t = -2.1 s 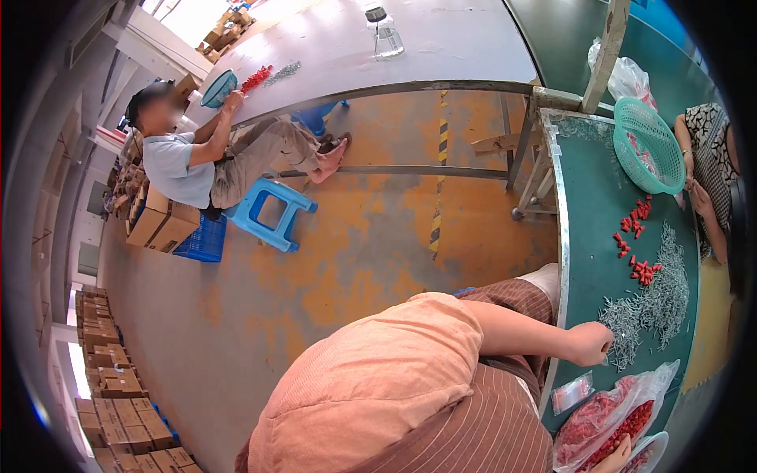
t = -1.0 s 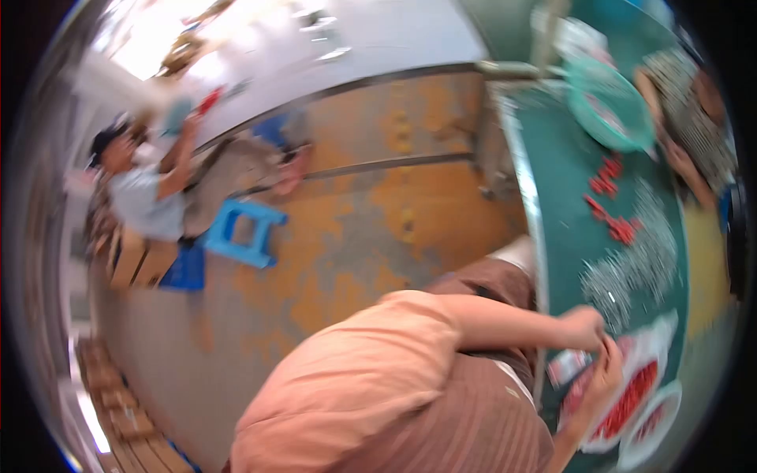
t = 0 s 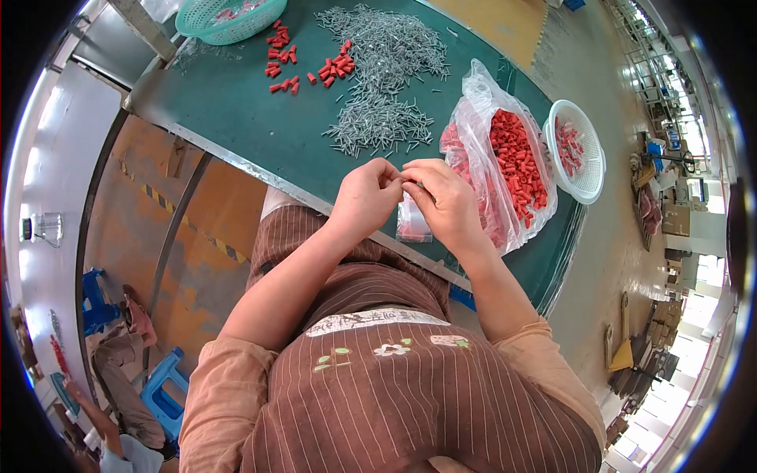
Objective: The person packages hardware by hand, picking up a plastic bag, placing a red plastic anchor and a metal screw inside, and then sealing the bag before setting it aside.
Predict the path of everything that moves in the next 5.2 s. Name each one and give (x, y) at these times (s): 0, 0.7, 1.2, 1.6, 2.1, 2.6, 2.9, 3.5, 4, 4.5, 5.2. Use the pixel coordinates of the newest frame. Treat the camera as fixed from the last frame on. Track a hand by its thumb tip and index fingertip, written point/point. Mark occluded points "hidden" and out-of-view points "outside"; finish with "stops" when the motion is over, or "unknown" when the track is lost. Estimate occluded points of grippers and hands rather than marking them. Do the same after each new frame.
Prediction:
small clear zip bag: (399, 179) (409, 187) (414, 193) (419, 188) (451, 181) (490, 195) (651, 157) hidden hidden hidden hidden
small clear zip bag: hidden hidden hidden hidden hidden hidden hidden hidden (399, 165) (401, 182) (405, 173)
red plastic anchor: hidden hidden (415, 201) (415, 193) (427, 187) hidden hidden hidden hidden hidden hidden
left hand: (402, 181)/(395, 183) (412, 192)/(409, 191) (410, 194)/(406, 195) (414, 184)/(412, 184) (413, 180)/(413, 180) (429, 183)/(428, 182) (412, 149)/(422, 156) (404, 160)/(414, 164) (405, 172)/(410, 178) (396, 180)/(410, 182) (378, 177)/(390, 161)
right hand: (408, 186)/(409, 172) (421, 195)/(422, 187) (425, 191)/(425, 185) (432, 190)/(433, 172) (439, 187)/(442, 170) (477, 184)/(479, 173) (557, 160)/(567, 145) (408, 196)/(411, 190) (426, 178)/(424, 178) (411, 185)/(406, 178) (416, 172)/(418, 145)

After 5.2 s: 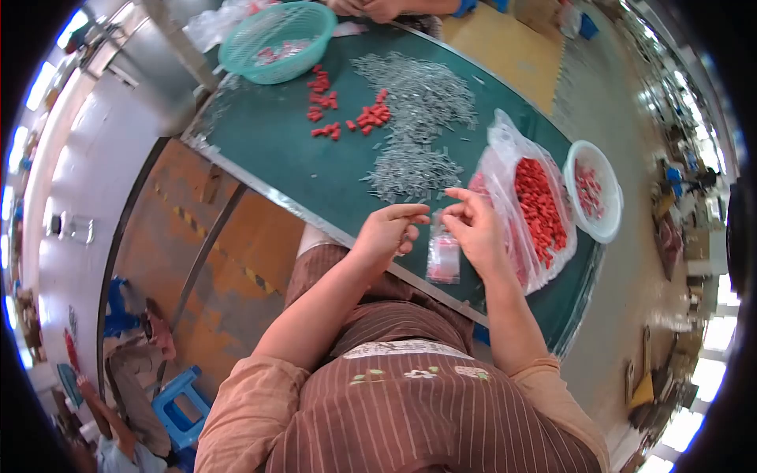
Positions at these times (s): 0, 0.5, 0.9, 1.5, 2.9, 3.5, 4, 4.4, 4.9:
small clear zip bag: (438, 221) (433, 212) (437, 211) (434, 225) (437, 227) (438, 228) (446, 236) (438, 237) (435, 231)
left hand: (413, 223)/(424, 209) (424, 223)/(424, 220) (430, 227)/(428, 222) (406, 229)/(419, 220) (441, 248)/(434, 248) (441, 252)/(435, 250) (444, 247)/(436, 250) (436, 244)/(430, 242) (432, 246)/(427, 240)
right hand: (447, 220)/(449, 195) (441, 213)/(438, 190) (444, 211)/(440, 192) (450, 223)/(449, 206) (449, 244)/(450, 238) (448, 245)/(447, 241) (449, 246)/(448, 243) (445, 250)/(445, 243) (441, 242)/(441, 237)

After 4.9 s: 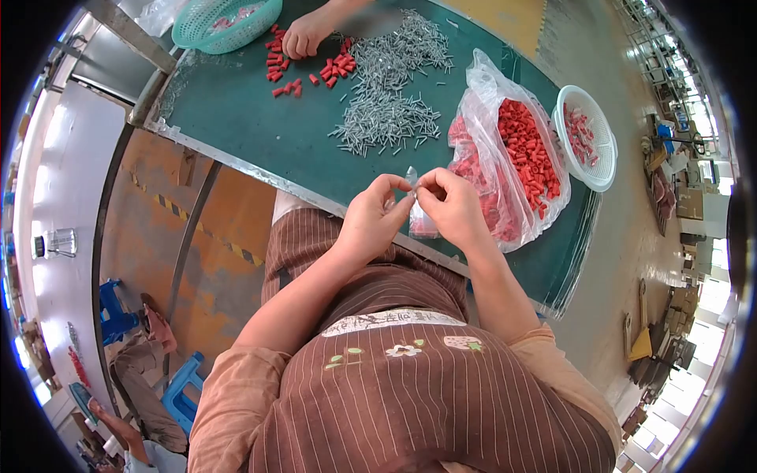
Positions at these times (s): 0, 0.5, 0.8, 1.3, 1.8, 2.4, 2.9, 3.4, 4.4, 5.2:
small clear zip bag: (412, 181) (411, 188) (409, 187) (377, 171) (377, 161) (385, 170) (394, 160) (406, 167) (412, 165) (406, 160)
metal screws: hidden hidden hidden hidden (408, 126) (413, 128) (413, 134) (406, 159) (399, 140) (409, 163)
left hand: (409, 198)/(403, 191) (401, 193)/(398, 192) (400, 189)/(405, 202) (362, 174)/(365, 181) (363, 168)/(364, 171) (373, 168)/(373, 171) (388, 156)/(381, 161) (401, 162)/(397, 165) (403, 161)/(401, 165) (390, 148)/(391, 155)
right hand: (420, 193)/(419, 187) (415, 200)/(420, 195) (408, 199)/(410, 193) (399, 138)/(403, 120) (411, 119)/(407, 116) (418, 126)/(416, 120) (425, 130)/(420, 124) (415, 161)/(409, 157) (409, 148)/(406, 140) (420, 172)/(413, 161)

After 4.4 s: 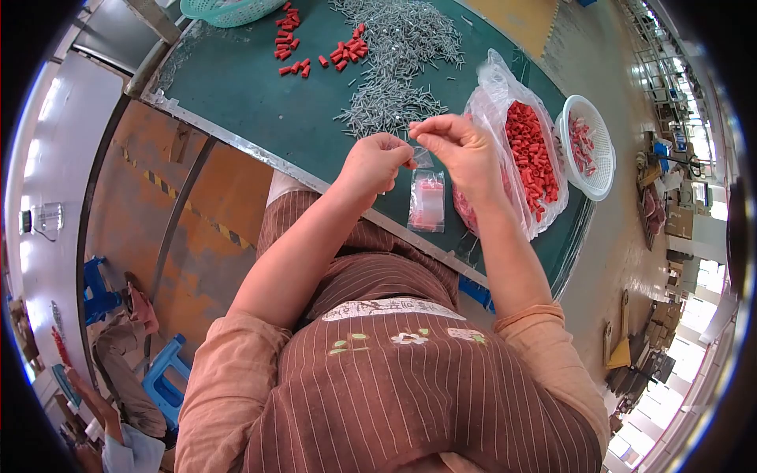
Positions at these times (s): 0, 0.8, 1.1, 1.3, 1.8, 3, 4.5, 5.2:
small clear zip bag: (420, 156) (415, 150) (407, 147) (410, 147) (405, 143) (405, 119) (425, 126) (428, 158)
metal screws: (412, 130) (417, 154) (408, 152) (412, 151) (409, 148) (405, 120) (425, 128) hidden
left hand: (412, 151)/(409, 156) (400, 138)/(400, 144) (400, 141)/(400, 148) (403, 142)/(404, 149) (389, 135)/(394, 145) (395, 124)/(396, 130) (413, 126)/(419, 135) (413, 152)/(412, 156)
right hand: (421, 139)/(418, 131) (428, 164)/(422, 153) (437, 167)/(432, 154) (440, 165)/(436, 146) (415, 153)/(406, 149) (416, 119)/(415, 122) (438, 125)/(435, 124) (435, 170)/(438, 166)

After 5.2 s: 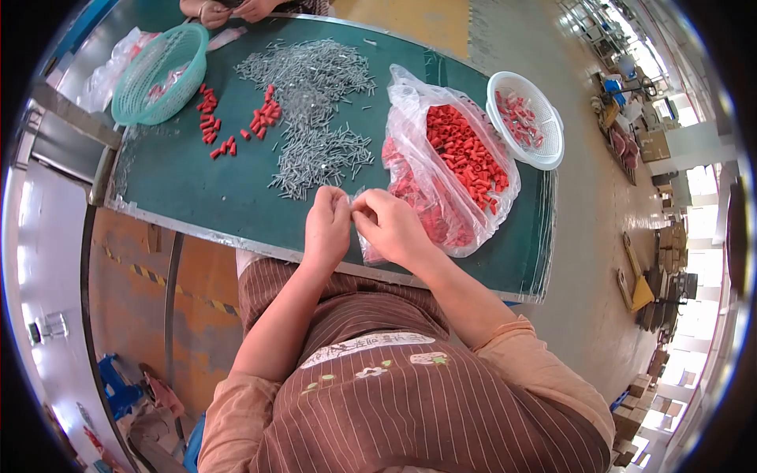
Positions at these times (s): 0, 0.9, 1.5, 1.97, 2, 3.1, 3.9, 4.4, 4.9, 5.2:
small clear zip bag: (355, 199) (358, 201) (354, 201) (359, 206) (359, 206) (328, 205) (339, 215) (349, 208) (348, 205) (347, 201)
red plastic anchor: hidden hidden (354, 193) (356, 195) (355, 196) (326, 207) hidden hidden (350, 212) (348, 204)
left hand: (341, 197)/(342, 200) (340, 201)/(344, 198) (355, 197)/(350, 202) (356, 200)/(357, 204) (356, 199)/(357, 204) (316, 204)/(318, 209) (336, 206)/(335, 210) (345, 208)/(350, 213) (341, 206)/(340, 213) (339, 200)/(342, 202)
right hand: (362, 209)/(365, 204) (452, 141)/(447, 140) (361, 197)/(356, 188) (365, 200)/(360, 190) (363, 201)/(359, 190) (361, 203)/(359, 196) (349, 214)/(347, 209) (352, 209)/(353, 203) (355, 204)/(354, 198) (358, 196)/(353, 182)

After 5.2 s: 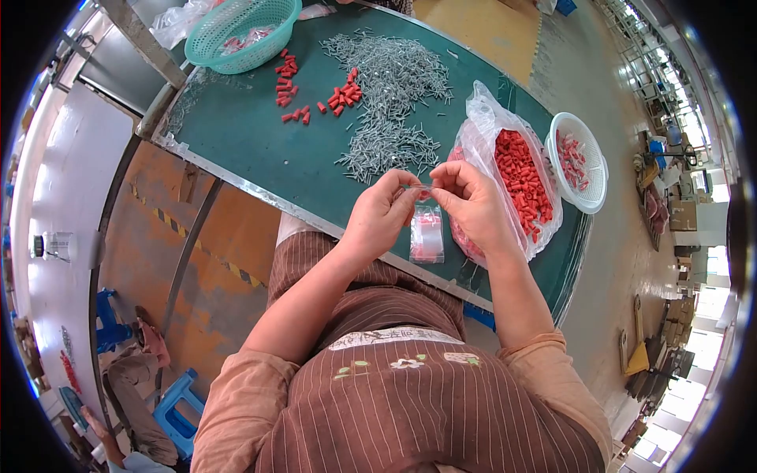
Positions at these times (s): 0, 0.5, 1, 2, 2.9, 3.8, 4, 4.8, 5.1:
small clear zip bag: (423, 194) (439, 189) hidden hidden hidden hidden hidden hidden hidden
small clear zip bag: hidden hidden hidden (429, 202) (417, 197) (422, 213) (423, 209) (382, 200) (381, 198)
left hand: (418, 190)/(418, 193) (425, 195)/(427, 190) (416, 191)/(422, 186) (417, 199)/(420, 200) (405, 204)/(403, 209) (416, 225)/(410, 223) (413, 219)/(407, 217) (374, 202)/(372, 203) (372, 198)/(369, 200)
right hand: (434, 192)/(433, 178) (445, 195)/(443, 179) (544, 156)/(549, 149) (442, 196)/(439, 202) (427, 195)/(436, 185) (427, 212)/(425, 211) (432, 212)/(430, 210) (399, 176)/(400, 167) (395, 152)/(394, 145)

